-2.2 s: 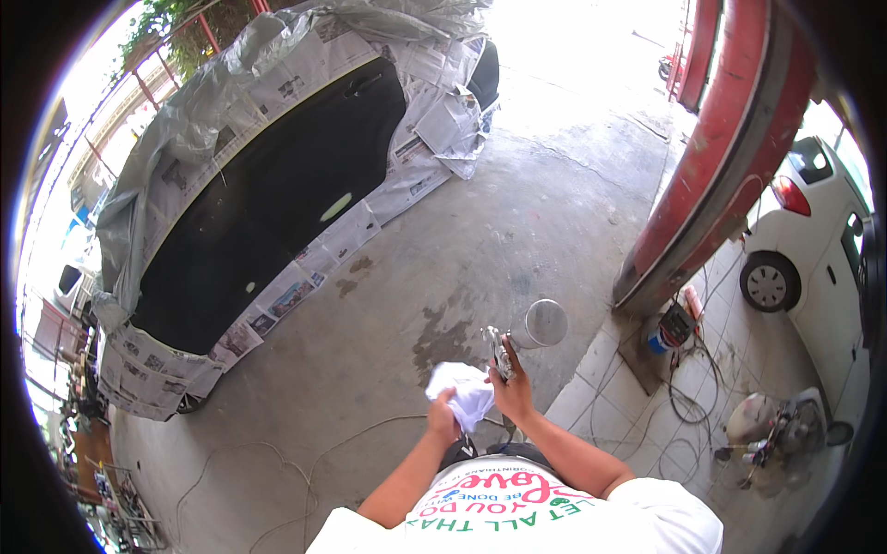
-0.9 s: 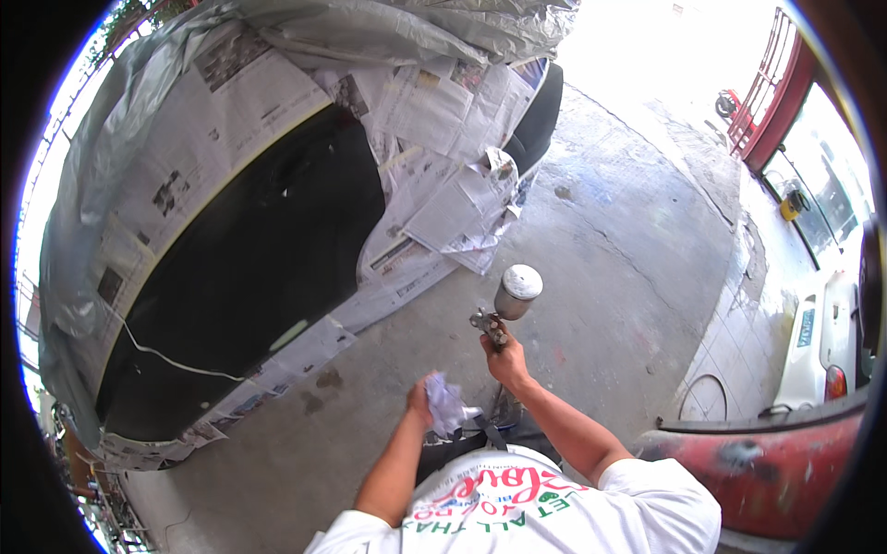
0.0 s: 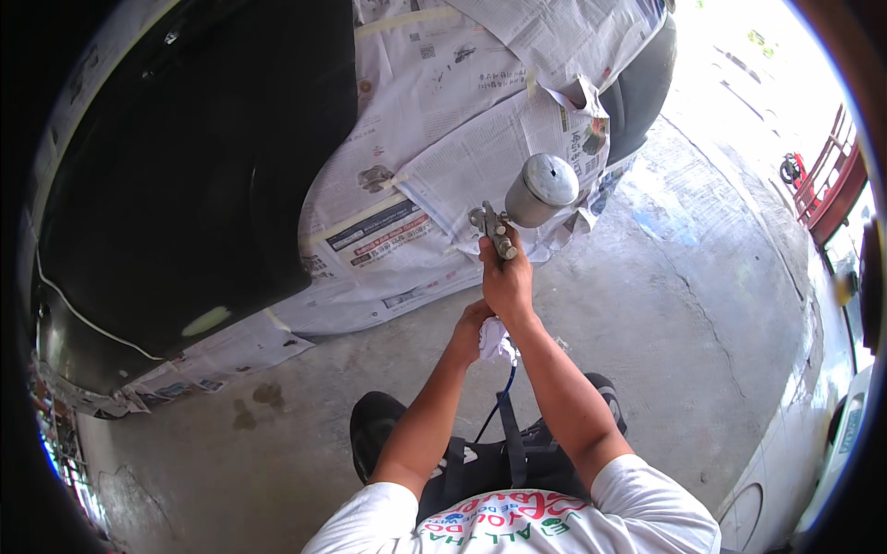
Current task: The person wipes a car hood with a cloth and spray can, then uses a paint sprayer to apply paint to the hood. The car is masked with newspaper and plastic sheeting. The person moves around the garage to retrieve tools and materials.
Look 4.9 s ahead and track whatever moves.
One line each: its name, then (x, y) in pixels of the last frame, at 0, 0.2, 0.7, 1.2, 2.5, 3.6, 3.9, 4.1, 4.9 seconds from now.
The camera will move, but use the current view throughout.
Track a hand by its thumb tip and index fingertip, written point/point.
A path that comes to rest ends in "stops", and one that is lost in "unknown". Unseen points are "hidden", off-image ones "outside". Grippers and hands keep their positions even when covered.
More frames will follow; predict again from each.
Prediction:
silver paint spray gun: (513, 219) (517, 225) (512, 224) (529, 243) (545, 194) (497, 245) (480, 287) (472, 299) (482, 294)
white cloth: (496, 341) (495, 346) (488, 341) (477, 328) (476, 396) (411, 256) (500, 243) (479, 224) (411, 337)
blue air hose: (502, 392) (502, 403) (490, 401) (537, 398) (527, 376) (535, 410) hidden hidden hidden
left hand: (494, 308)/(509, 306) (494, 311)/(508, 311) (491, 308)/(505, 305) (446, 295)/(475, 291) (462, 368)/(474, 374) (398, 261)/(415, 238) (521, 222)/(500, 208) (496, 203)/(480, 209) (398, 293)/(413, 310)
right hand: (488, 240)/(503, 222) (489, 247)/(502, 233) (484, 245)/(498, 225) (505, 266)/(513, 247) (515, 210)/(524, 200) (483, 275)/(493, 249) (467, 308)/(472, 288) (463, 334)/(464, 309) (466, 329)/(469, 305)

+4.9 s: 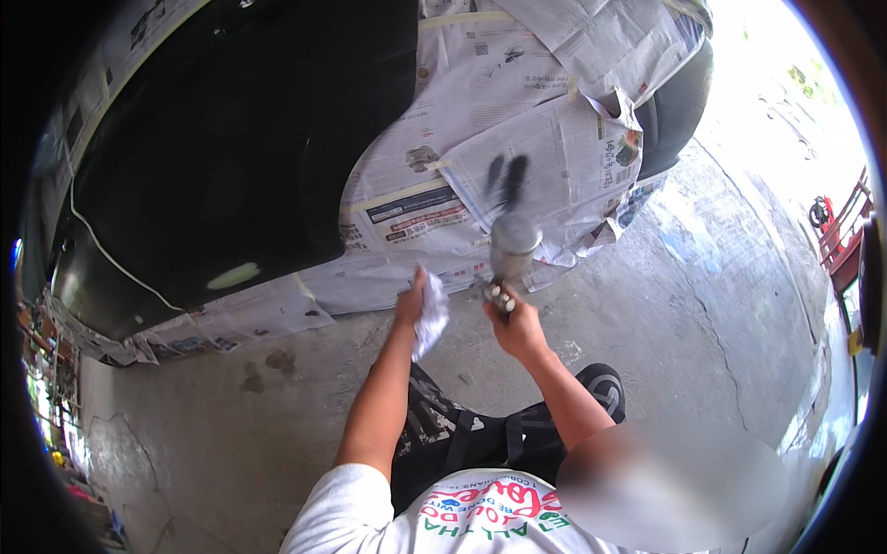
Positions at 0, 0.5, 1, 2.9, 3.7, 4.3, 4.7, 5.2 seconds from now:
silver paint spray gun: (506, 274) (524, 218) (528, 216) (285, 370) (259, 362) (226, 355) (255, 351) (337, 348)
white cloth: (431, 313) (497, 341) (497, 343) (282, 420) (281, 398) (271, 399) (284, 388) (299, 383)
blue air hose: hidden (512, 375) (509, 376) (299, 467) (261, 477) (249, 474) (258, 470) (309, 459)
left hand: (424, 269)/(436, 288) (505, 304)/(516, 297) (508, 295)/(518, 299) (282, 408)/(284, 412) (276, 381)/(282, 386) (266, 376)/(274, 388) (282, 371)/(286, 377) (299, 368)/(301, 370)
right hand: (487, 305)/(492, 283) (496, 236)/(509, 224) (501, 232)/(511, 225) (272, 386)/(279, 371) (244, 369)/(255, 357) (216, 368)/(222, 369) (243, 362)/(250, 363) (318, 349)/(326, 355)

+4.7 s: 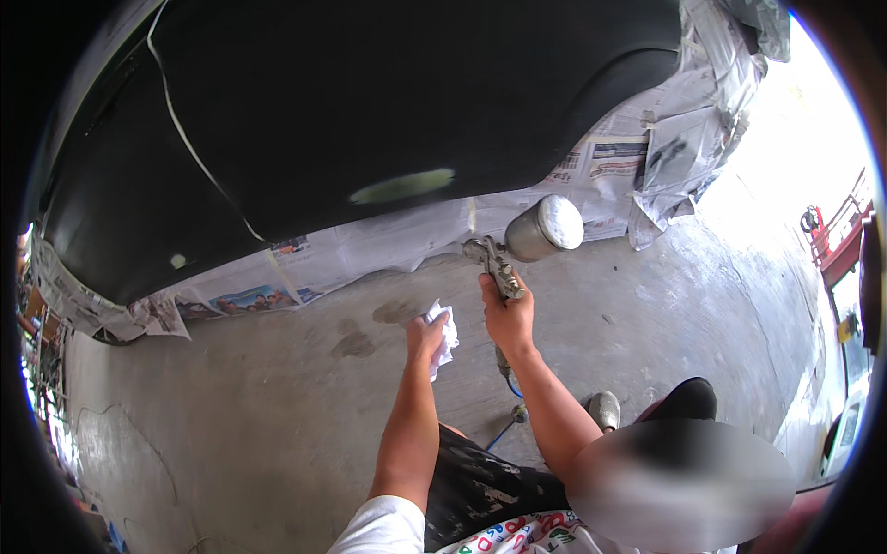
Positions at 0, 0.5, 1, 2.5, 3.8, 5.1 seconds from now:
silver paint spray gun: (514, 258) (639, 244) (580, 251) (649, 221) (683, 197) (427, 271)
white cloth: (442, 337) (462, 328) (476, 323) (476, 326) (462, 333) (320, 413)
blue air hose: (500, 432) (569, 391) (561, 399) (597, 389) (588, 377) (396, 422)
left hand: (446, 314)/(440, 325) (470, 308)/(461, 314) (484, 305)/(472, 311) (486, 312)/(472, 314) (473, 318)/(458, 320) (317, 384)/(311, 393)
right hand: (484, 276)/(488, 280) (610, 248)/(608, 258) (551, 264)/(551, 271) (620, 229)/(620, 246) (650, 198)/(649, 208) (402, 282)/(411, 268)

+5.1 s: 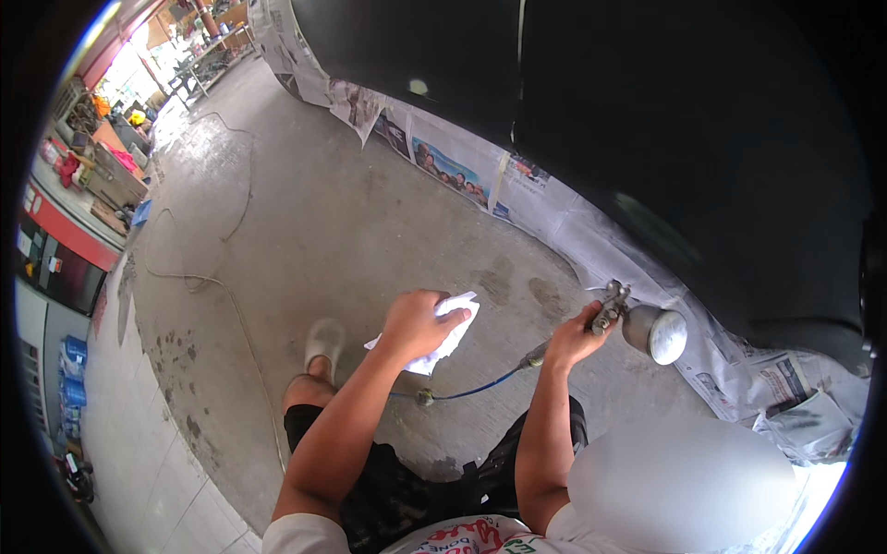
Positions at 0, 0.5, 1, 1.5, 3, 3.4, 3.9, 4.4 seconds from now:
silver paint spray gun: (621, 316) (531, 246) (390, 156) (432, 163) (449, 175) (392, 128) (453, 172) (627, 321)
white cloth: (441, 332) (371, 227) (342, 184) (361, 195) (397, 223) (382, 211) (394, 222) (419, 236)
blue air hose: (478, 388) (410, 326) (331, 228) (343, 245) (351, 261) (325, 230) (353, 256) (436, 353)
left hand: (466, 313)/(449, 310) (406, 220)/(398, 219) (349, 170)/(345, 179) (369, 179)/(367, 186) (408, 209)/(405, 212) (391, 205)/(391, 210) (404, 206)/(402, 209) (435, 223)/(433, 224)
right hand: (598, 303)/(612, 299) (508, 235)/(503, 244) (369, 156)/(384, 152) (412, 159)/(411, 168) (427, 167)/(427, 179) (369, 125)/(376, 130) (429, 162)/(430, 170) (606, 291)/(591, 303)

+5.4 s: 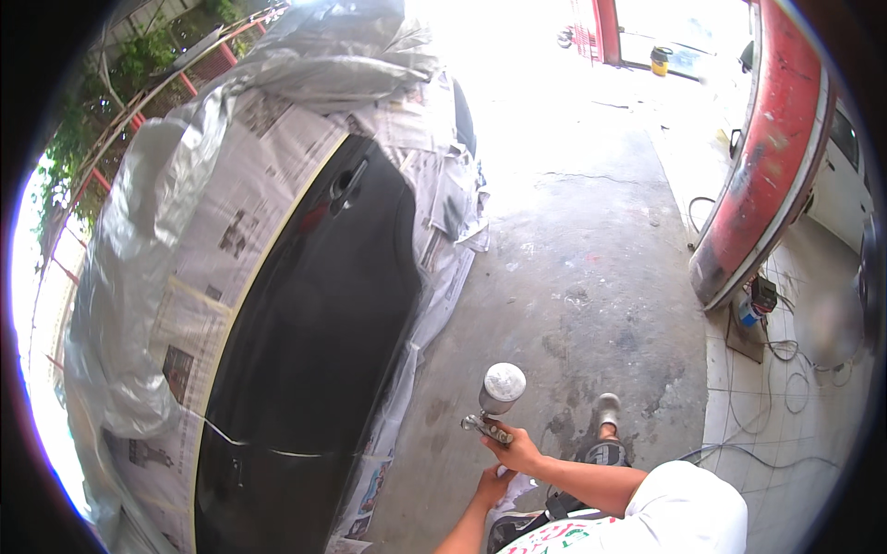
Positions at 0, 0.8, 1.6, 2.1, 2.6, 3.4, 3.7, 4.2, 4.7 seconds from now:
silver paint spray gun: (495, 413) (624, 192) (542, 39) (521, 47) (530, 67) (737, 273) (794, 462) hidden hidden
white cloth: (516, 486) (521, 324) (553, 156) (507, 125) (521, 134) (642, 241) (685, 301) (803, 456) (816, 446)
blue air hose: (714, 447) (683, 255) (561, 110) (554, 90) (571, 112) (708, 240) (765, 305) (814, 467) hidden
left hand: (516, 467)/(515, 465) (521, 304)/(520, 308) (558, 152)/(557, 157) (508, 117)/(509, 122) (534, 122)/(535, 126) (658, 248)/(652, 248) (695, 313)/(694, 305) (808, 460)/(807, 460) (820, 447)/(818, 443)
right hand: (484, 438)/(486, 423) (631, 209)/(626, 204) (535, 46)/(537, 49) (519, 51)/(520, 53) (525, 71)/(528, 74) (718, 256)/(732, 266) (790, 440)/(787, 452) unknown

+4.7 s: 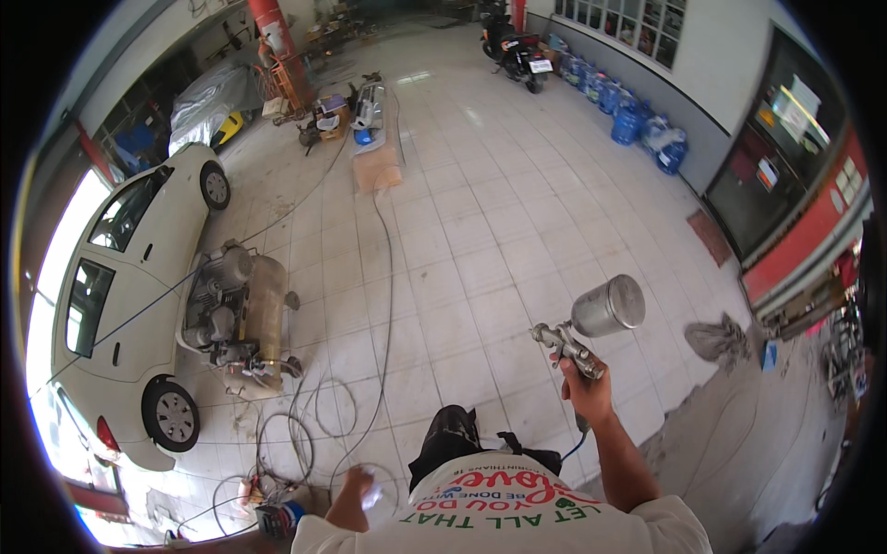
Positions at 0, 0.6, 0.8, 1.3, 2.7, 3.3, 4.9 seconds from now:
silver paint spray gun: (579, 337) (511, 119) (498, 91) (460, 52) (411, 34) (407, 53) (431, 48)
white cloth: (369, 490) (422, 191) (414, 150) hidden (389, 65) (386, 80) (545, 24)
blue air hose: (367, 429) (421, 194) (447, 136) (437, 81) (387, 49) (375, 66) (429, 54)
left hand: (366, 477)/(363, 475) (424, 178)/(420, 179) (418, 140)/(415, 141) (394, 166)/(391, 174) (387, 62)/(385, 66) (383, 78)/(379, 81) (548, 18)/(555, 18)
right hand: (562, 360)/(559, 347) (500, 127)/(503, 125) (492, 97)/(493, 95) (455, 55)/(456, 55) (409, 36)/(409, 36) (404, 54)/(405, 56) (437, 46)/(434, 48)

